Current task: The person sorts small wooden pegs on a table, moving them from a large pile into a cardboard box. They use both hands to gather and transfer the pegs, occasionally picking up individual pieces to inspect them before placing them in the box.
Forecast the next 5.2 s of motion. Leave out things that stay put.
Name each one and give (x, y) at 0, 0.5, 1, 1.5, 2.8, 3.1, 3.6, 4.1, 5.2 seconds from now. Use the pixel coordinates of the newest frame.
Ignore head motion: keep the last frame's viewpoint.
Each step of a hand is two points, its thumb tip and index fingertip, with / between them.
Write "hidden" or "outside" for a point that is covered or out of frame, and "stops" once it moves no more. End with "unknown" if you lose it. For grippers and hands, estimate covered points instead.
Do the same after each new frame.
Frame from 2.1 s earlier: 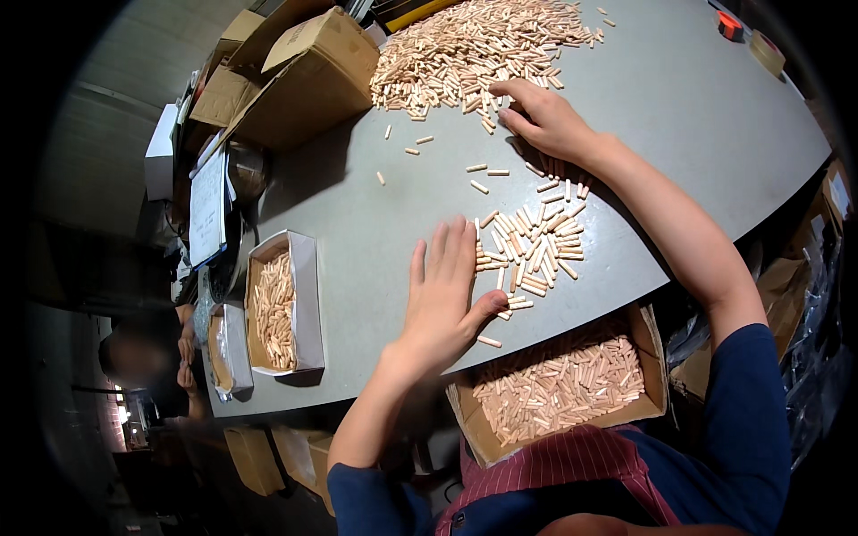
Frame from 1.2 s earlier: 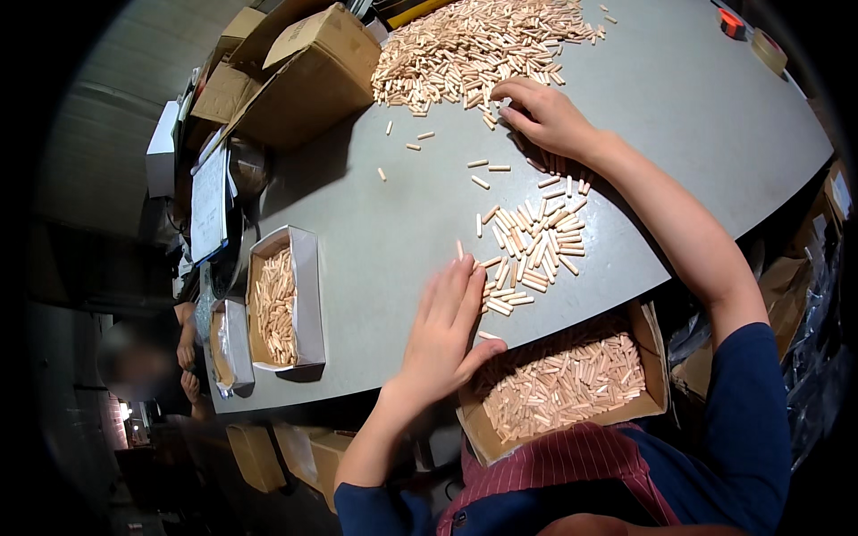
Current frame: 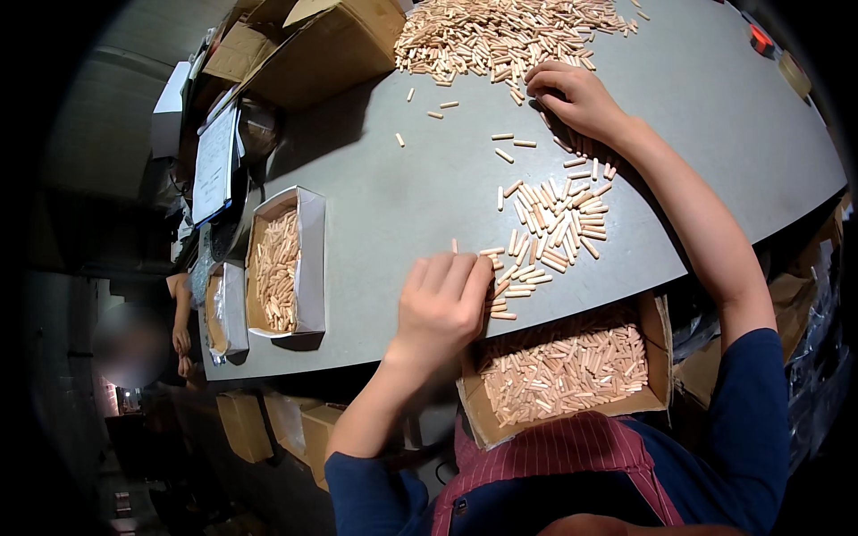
small batch of wooden pegs: (550, 233) (550, 233) (550, 233) (556, 225) (580, 232) (565, 261) (562, 261) (545, 276) (545, 276)
left hand: (474, 273)/(482, 265) (275, 253)/(260, 236) (494, 246)/(494, 196) (505, 330)/(511, 274) (557, 257)/(572, 205) (550, 321)/(550, 235) (543, 319)/(552, 271) (647, 355)/(674, 320) (447, 283)/(424, 245)
right hand: (543, 94)/(534, 88) (542, 92)/(526, 77) (532, 86)/(523, 70) (533, 88)/(522, 77) (528, 91)/(520, 78) (530, 88)/(518, 75) (534, 79)/(527, 71) (533, 80)/(522, 68) (540, 78)/(531, 66)

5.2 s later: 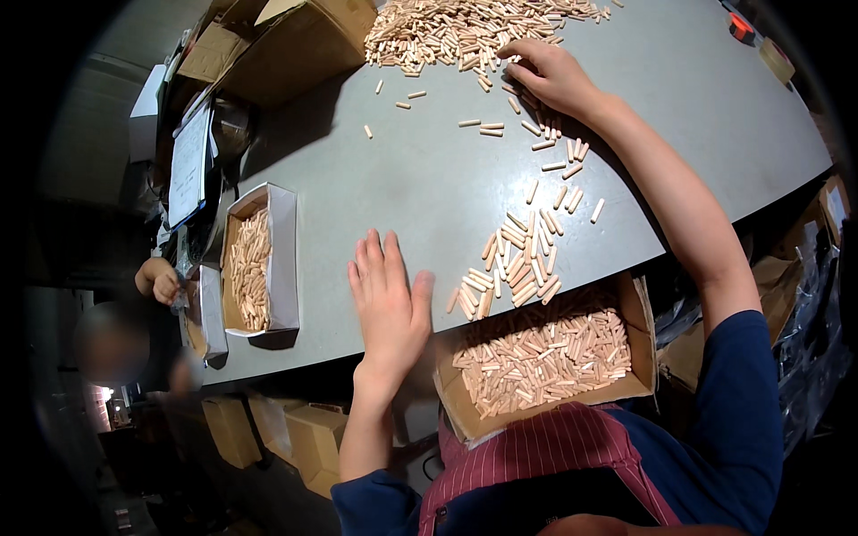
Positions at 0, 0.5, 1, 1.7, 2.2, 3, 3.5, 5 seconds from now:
small batch of wooden pegs: (517, 260) (517, 260) (517, 260) (536, 257) (570, 216) (517, 281) (571, 315) hidden
left hand: (419, 274)/(394, 236) (496, 229)/(497, 219) (448, 271)/(455, 260) (557, 321)/(517, 211) (587, 289)/(604, 212) (452, 237)/(499, 209) (586, 307)/(611, 285) (453, 166)/(434, 122)

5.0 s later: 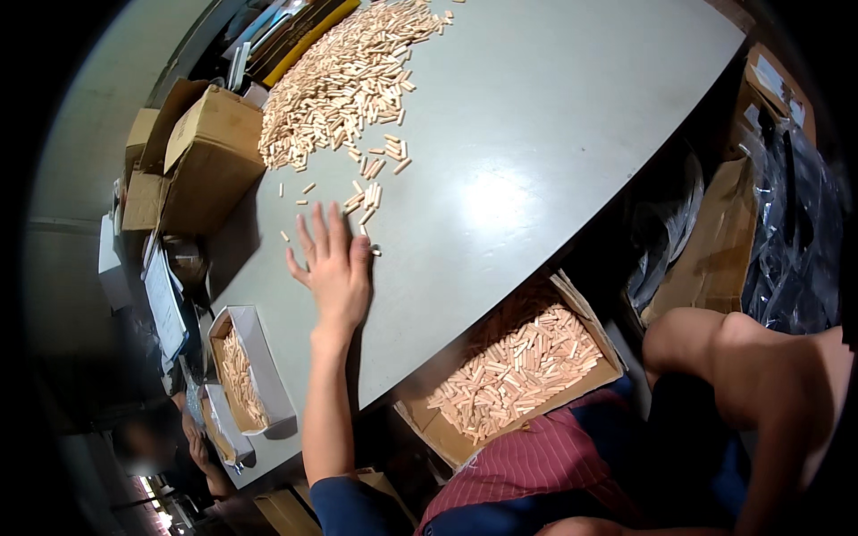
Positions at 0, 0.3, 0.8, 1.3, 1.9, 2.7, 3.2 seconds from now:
large batch of wooden pegs: hidden hidden hidden (367, 87) (350, 132) (349, 192) (350, 196)
left hand: (359, 239)/(330, 207) (293, 241)/(266, 243) (318, 240)/(290, 224) (398, 259)/(324, 217) (393, 250)/(320, 220) (422, 265)/(341, 221) (408, 262)/(328, 225)

